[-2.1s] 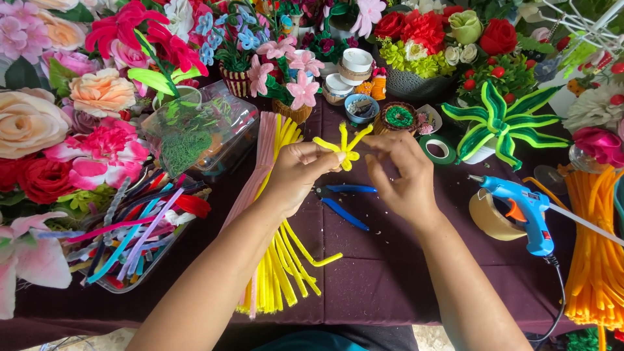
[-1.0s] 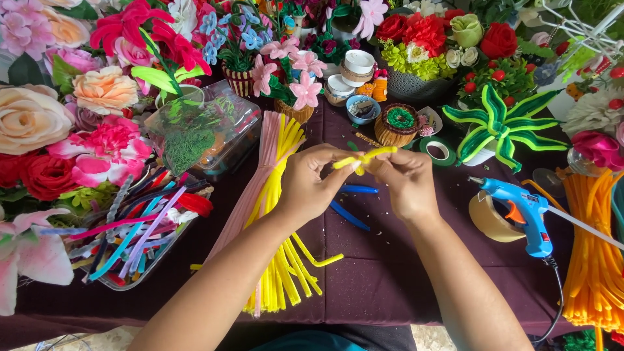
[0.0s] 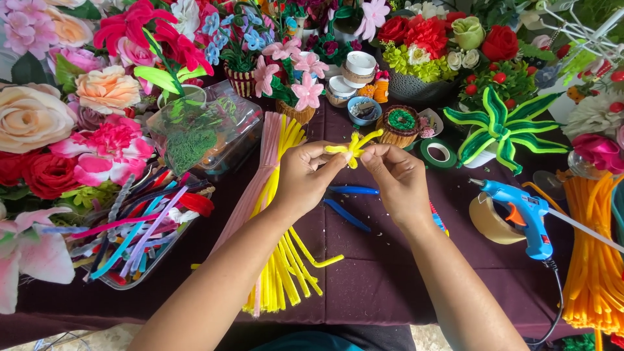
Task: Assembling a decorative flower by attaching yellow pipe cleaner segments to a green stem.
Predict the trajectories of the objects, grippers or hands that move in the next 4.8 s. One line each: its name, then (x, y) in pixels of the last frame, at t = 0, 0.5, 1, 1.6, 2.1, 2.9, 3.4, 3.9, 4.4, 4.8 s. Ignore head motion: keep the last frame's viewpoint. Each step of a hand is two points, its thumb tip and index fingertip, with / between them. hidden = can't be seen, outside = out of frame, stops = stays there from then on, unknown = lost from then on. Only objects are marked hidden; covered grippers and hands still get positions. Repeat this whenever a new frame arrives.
yellow pipe cleaner flower with green stem: (353, 150) (354, 145) (351, 155) (354, 161) (356, 161) (356, 161) (361, 169) (356, 164) (353, 159) (355, 158)
left hand: (347, 157)/(355, 149) (354, 151)/(353, 138) (350, 157)/(352, 147) (353, 163)/(353, 152) (351, 159)/(357, 151) (356, 166)/(359, 155) (359, 175)/(362, 166) (356, 167)/(360, 161) (352, 164)/(356, 161) (354, 161)/(358, 155)
right hand: (360, 152)/(359, 158) (363, 153)/(360, 158) (372, 159)/(365, 153) (361, 171)/(359, 170) (361, 167)/(363, 166) (362, 168)/(363, 165) (367, 158)/(372, 158) (374, 156)/(379, 137) (373, 149)/(372, 140) (358, 162)/(359, 163)

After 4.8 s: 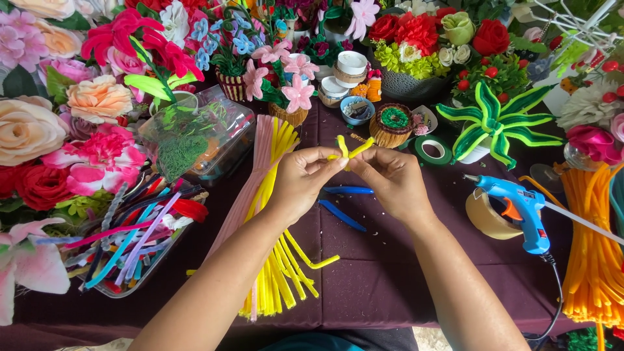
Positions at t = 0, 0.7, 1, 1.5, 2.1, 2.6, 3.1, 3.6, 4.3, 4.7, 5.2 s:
yellow pipe cleaner flower with green stem: (346, 158) (345, 159) (347, 163) (343, 168) (349, 165) (344, 159) (348, 171) (347, 162) (342, 155) (341, 153) (340, 158)
right hand: (350, 163)/(351, 163) (354, 159)/(355, 160) (352, 164)/(352, 176) (358, 170)/(352, 173) (348, 168)/(355, 176) (359, 156)/(354, 153) (359, 167)/(354, 168) (355, 163)/(352, 167) (363, 149)/(356, 147) (361, 152)/(354, 149) (361, 159)/(349, 157)

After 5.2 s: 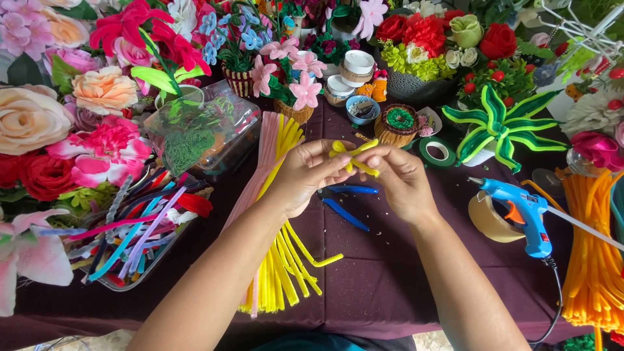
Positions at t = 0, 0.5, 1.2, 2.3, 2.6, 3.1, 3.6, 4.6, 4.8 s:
yellow pipe cleaner flower with green stem: (348, 157) (353, 166) (349, 157) (357, 167) (358, 166) (358, 164) (353, 159) stops
left hand: (351, 156)/(354, 146) (358, 172)/(356, 165) (350, 155)/(351, 154) (359, 163)/(364, 161) (359, 168)/(364, 165) (353, 166)/(356, 167) (352, 161)/(354, 161) stops
right hand: (369, 159)/(357, 156) (359, 154)/(360, 151) (364, 169)/(356, 161) (361, 180)/(367, 174) (361, 179)/(366, 172) (355, 170)/(359, 163) (356, 165)/(360, 159) (369, 167)/(362, 168) (357, 162)/(362, 162)

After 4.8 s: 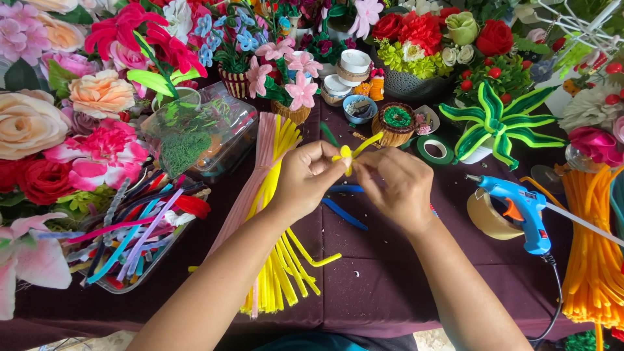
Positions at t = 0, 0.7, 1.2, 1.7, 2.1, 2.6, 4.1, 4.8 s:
left hand: (349, 163)/(346, 160) (345, 161)/(345, 158) (349, 166)/(347, 164) (347, 161)/(346, 161) (346, 157)/(346, 147) (348, 170)/(348, 166) (349, 169)/(350, 163) (341, 164)/(341, 161)
right hand: (352, 162)/(356, 162) (359, 162)/(354, 163) (355, 166)/(358, 171) (366, 142)/(357, 147) (365, 148)/(360, 146) (362, 170)/(358, 176) (351, 170)/(352, 162) (356, 166)/(360, 147)

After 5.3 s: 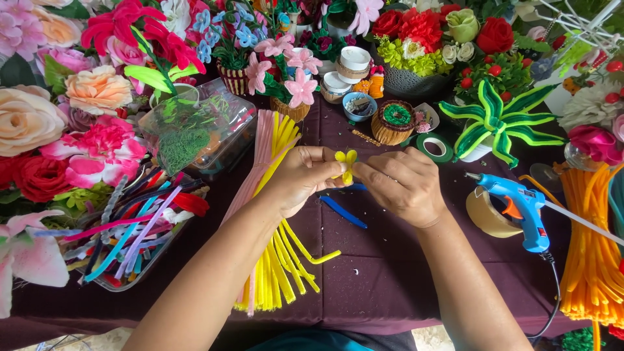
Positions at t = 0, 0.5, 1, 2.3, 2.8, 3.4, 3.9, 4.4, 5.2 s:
left hand: (346, 170)/(344, 169) (341, 160)/(339, 157) (349, 168)/(346, 168) (347, 164)/(348, 159) (351, 168)/(350, 156) (349, 166)/(349, 157) (348, 163)/(347, 157) (344, 166)/(343, 163) (343, 162)/(345, 157)
right hand: (360, 168)/(354, 169) (359, 157)/(363, 144) (355, 166)/(352, 167) (351, 157)/(354, 160) (348, 154)/(347, 152) (347, 156)/(347, 155) (351, 153)/(349, 155) (353, 162)/(352, 164) (349, 159)/(348, 160)

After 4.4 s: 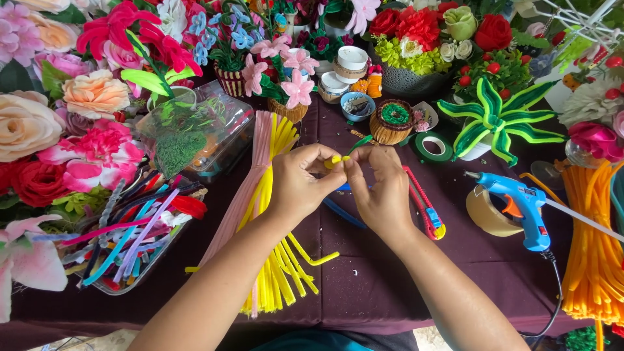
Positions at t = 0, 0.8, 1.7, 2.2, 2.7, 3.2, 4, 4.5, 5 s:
left hand: (341, 167)/(340, 163) (340, 162)/(342, 157) (341, 164)/(333, 148) (347, 163)/(346, 157) (348, 164)/(348, 155) (345, 165)/(346, 156) (341, 157)/(338, 156) (342, 156)/(338, 157) (345, 157)/(344, 156)
right hand: (350, 162)/(349, 164) (346, 159)/(345, 160) (348, 162)/(347, 161) (358, 149)/(352, 149) (355, 149)/(352, 159) (354, 151)/(355, 154) (355, 153)/(351, 159) stops

